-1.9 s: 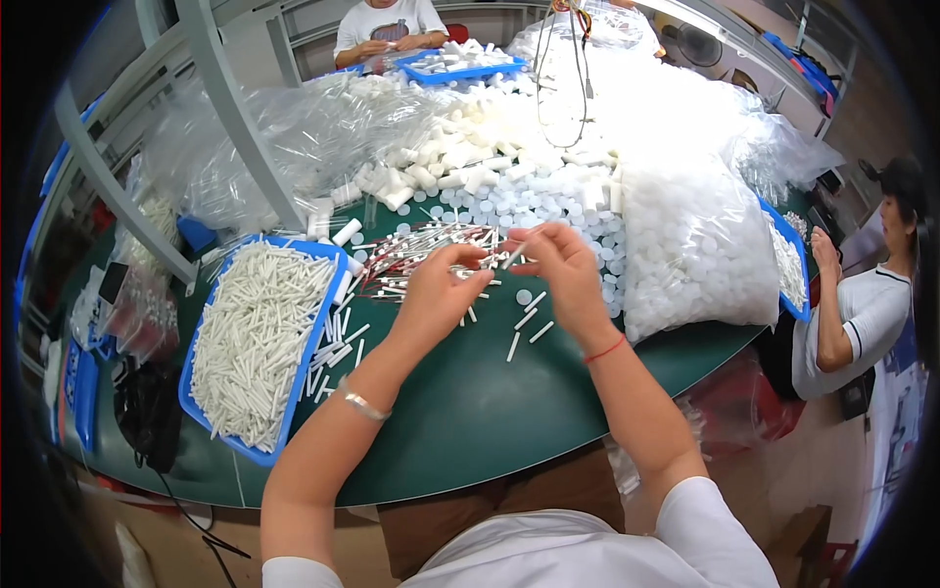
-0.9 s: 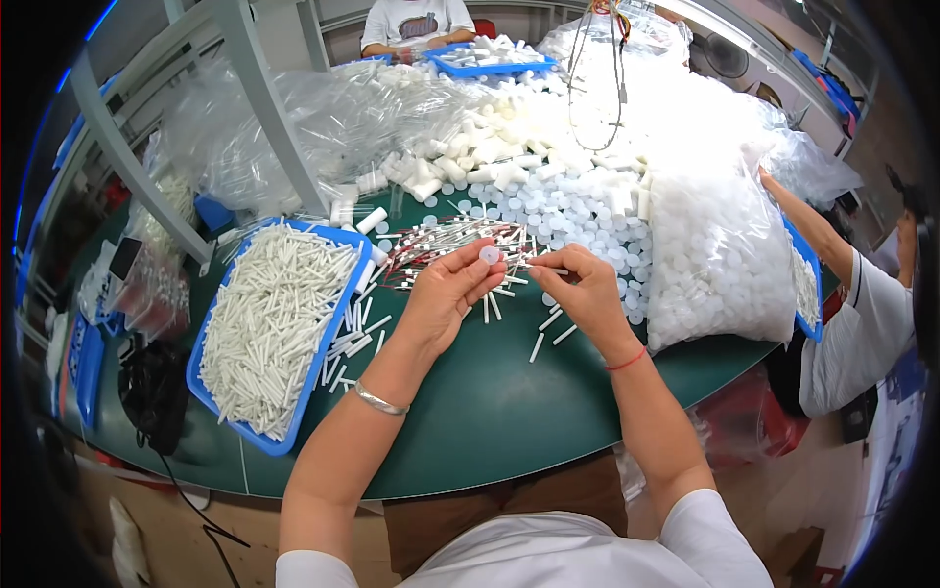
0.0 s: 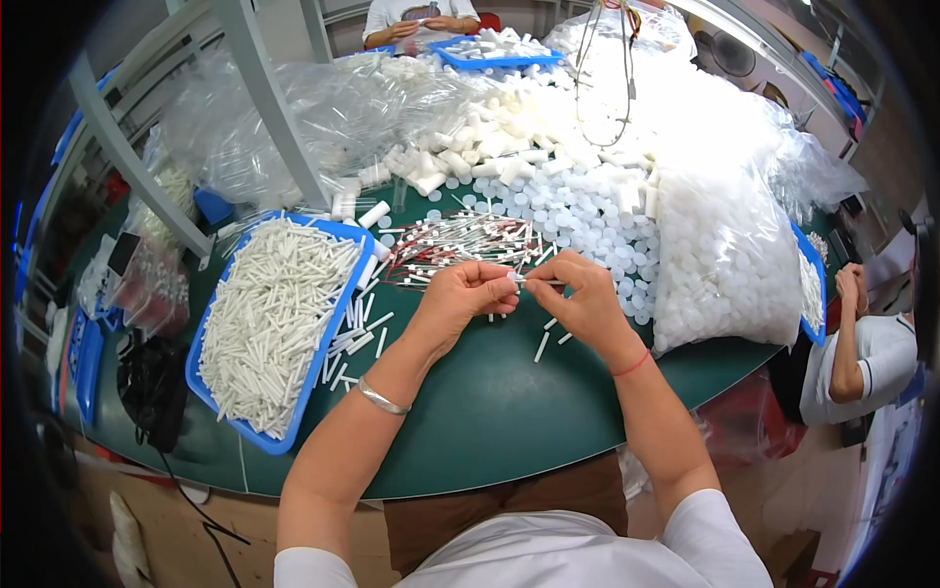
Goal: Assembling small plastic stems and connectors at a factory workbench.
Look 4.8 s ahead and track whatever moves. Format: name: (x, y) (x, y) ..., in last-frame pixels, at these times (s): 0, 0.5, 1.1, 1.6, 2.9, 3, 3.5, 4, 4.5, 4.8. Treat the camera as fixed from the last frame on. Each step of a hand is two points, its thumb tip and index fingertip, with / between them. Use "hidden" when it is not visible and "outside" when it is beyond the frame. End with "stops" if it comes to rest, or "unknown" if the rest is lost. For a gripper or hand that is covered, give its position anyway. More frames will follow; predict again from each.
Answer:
white stem with red wires: (543, 281) (556, 256) (555, 249) (530, 265) hidden hidden hidden hidden hidden hidden
translucent round cap: (514, 278) (547, 255) (557, 257) (527, 264) hidden hidden hidden hidden hidden hidden
white foam cylinder: hidden hidden (437, 186) (510, 277) (511, 277) (529, 256) (505, 303) (488, 328) (508, 329) (493, 338)
clear plastic tube: hidden hidden hidden hidden hidden (455, 209) (476, 301) (485, 332) (506, 331) (493, 338)
left hand: (508, 283)/(509, 274) (534, 257)/(530, 247) (436, 196)/(429, 185) (504, 270)/(512, 270) (397, 193)/(397, 184) (453, 224)/(456, 210) (499, 302)/(490, 298) (497, 299)/(507, 320) (502, 307)/(511, 340) (495, 299)/(507, 340)
right hand: (534, 285)/(534, 279) (551, 262)/(548, 272) (563, 245)/(561, 252) (527, 274)/(526, 266) (513, 294)/(517, 271) (532, 274)/(532, 250) (513, 311)/(506, 288) (502, 319)/(492, 301) (502, 329)/(471, 309) (508, 305)/(468, 295)

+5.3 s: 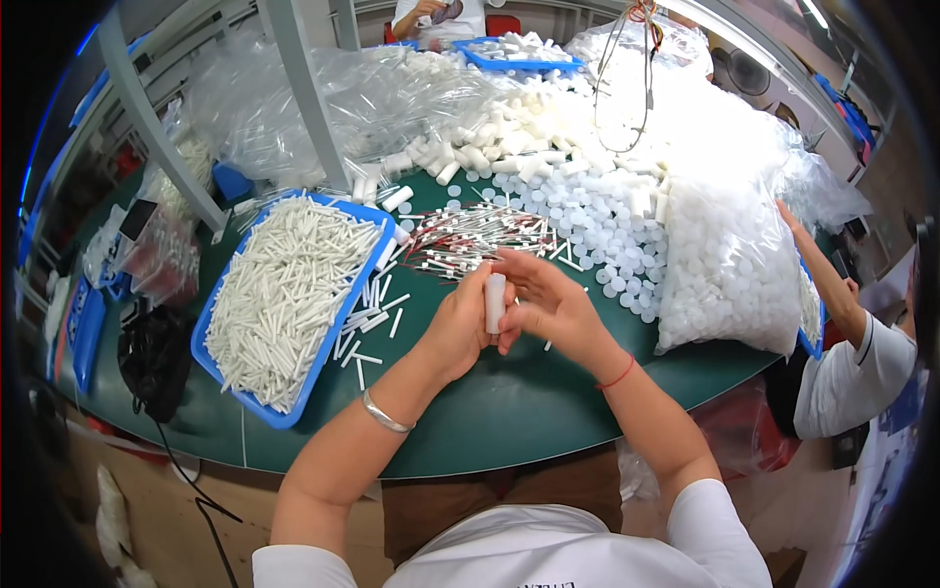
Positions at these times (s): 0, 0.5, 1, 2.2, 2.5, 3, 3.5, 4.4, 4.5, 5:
white foam cylinder: (495, 303) (625, 397) hidden hidden hidden hidden hidden hidden hidden hidden
clear plastic tube: (495, 303) (625, 397) hidden hidden hidden hidden hidden hidden hidden hidden
thin white sleeve: (548, 345) (548, 345) (548, 345) (522, 312) (515, 302) (522, 295) (522, 290) (574, 252) (572, 251) (567, 267)
white stem with red wires: hidden hidden hidden (513, 243) (541, 257) (532, 285) (529, 289) (566, 250) (565, 250) (557, 265)
translucent round cap: (566, 290) (566, 290) (566, 290) (566, 290) (566, 290) hidden hidden (556, 288) (555, 288) (541, 281)
left hand: (486, 266)/(512, 300) (528, 306)/(529, 325) (510, 315)/(508, 308) (514, 322)/(518, 315) (516, 302)/(519, 293) (520, 301)/(526, 299) (522, 302)/(526, 302) (555, 298)/(558, 284) (555, 297)/(557, 281) unknown
right hand: (512, 309)/(499, 256) (610, 423)/(626, 357) (627, 511)/(644, 493) (503, 245)/(503, 239) (552, 235)/(537, 235) (549, 267)/(535, 270) (536, 291)/(534, 294) (576, 254)/(570, 252) (575, 255)/(568, 253) (559, 273)/(557, 269)

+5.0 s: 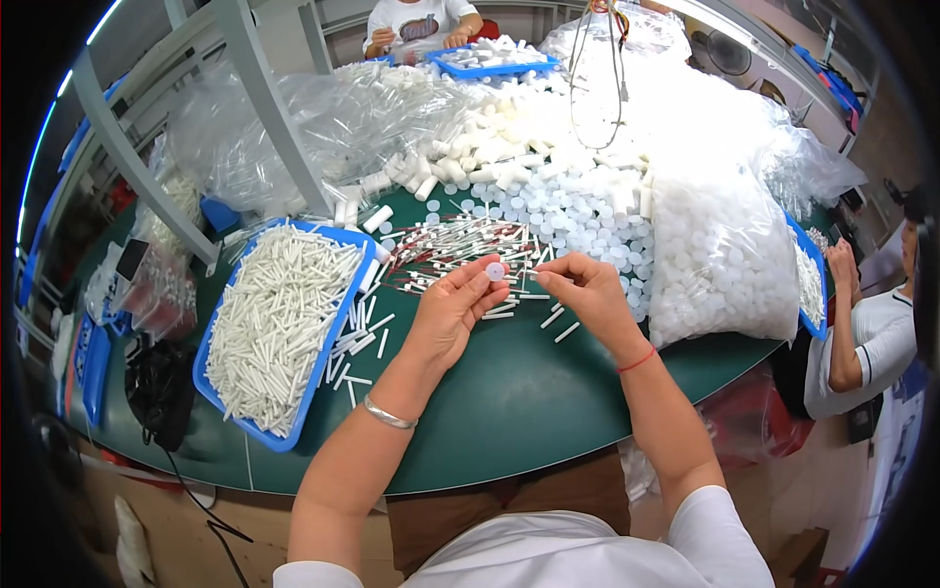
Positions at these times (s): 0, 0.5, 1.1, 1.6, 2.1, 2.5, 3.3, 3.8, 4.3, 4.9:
thin white sleeve: (549, 273) (552, 284) (552, 287) (579, 266) (525, 276) hidden hidden hidden hidden hidden
white stem with red wires: (540, 272) (543, 284) (544, 287) (568, 266) (526, 273) hidden hidden hidden hidden hidden
translucent round cap: (526, 289) (508, 283) (530, 290) (543, 269) (526, 272) hidden hidden hidden hidden hidden
white foam cylinder: (378, 219) (378, 219) (378, 219) (428, 248) (499, 289) (492, 305) (509, 290) (530, 261) (505, 312) (485, 321)
clear plastic tube: hidden hidden hidden hidden hidden hidden hidden (489, 250) (481, 312) (481, 323)
right hand: (542, 279)/(541, 276) (541, 288)/(539, 282) (538, 287)/(538, 296) (552, 267)/(551, 268) (524, 286)/(524, 278) (517, 307)/(514, 295) (514, 304)/(515, 282) (539, 277)/(535, 257) (517, 323)/(506, 303) (498, 342)/(491, 297)

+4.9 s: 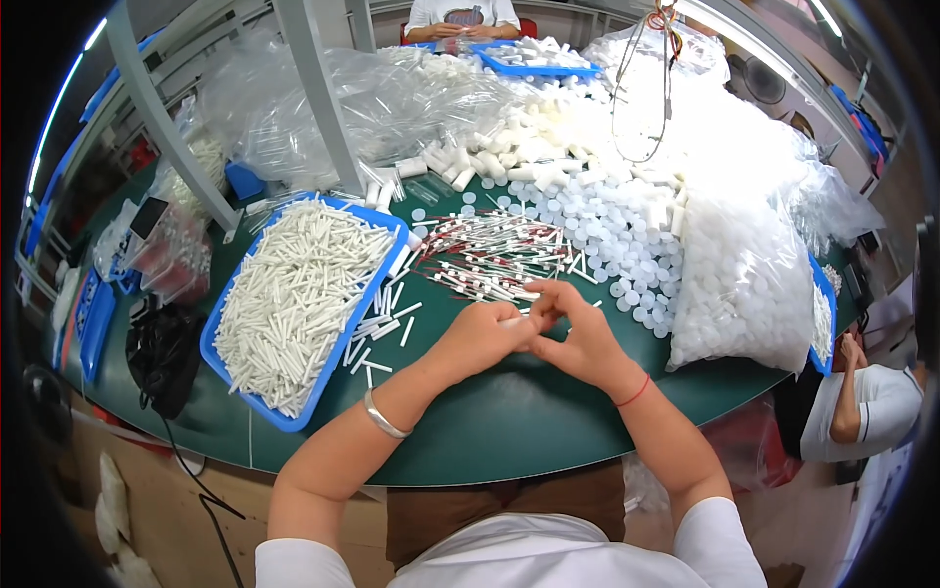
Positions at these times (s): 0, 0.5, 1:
white foam cylinder: (517, 320) (524, 328) (531, 337)
clear plastic tube: (513, 322) (520, 330) (529, 340)
left hand: (533, 320)/(520, 340) (538, 310)/(537, 343) (536, 302)/(539, 344)
right hand: (527, 342)/(526, 297) (535, 330)/(515, 308) (548, 311)/(506, 302)

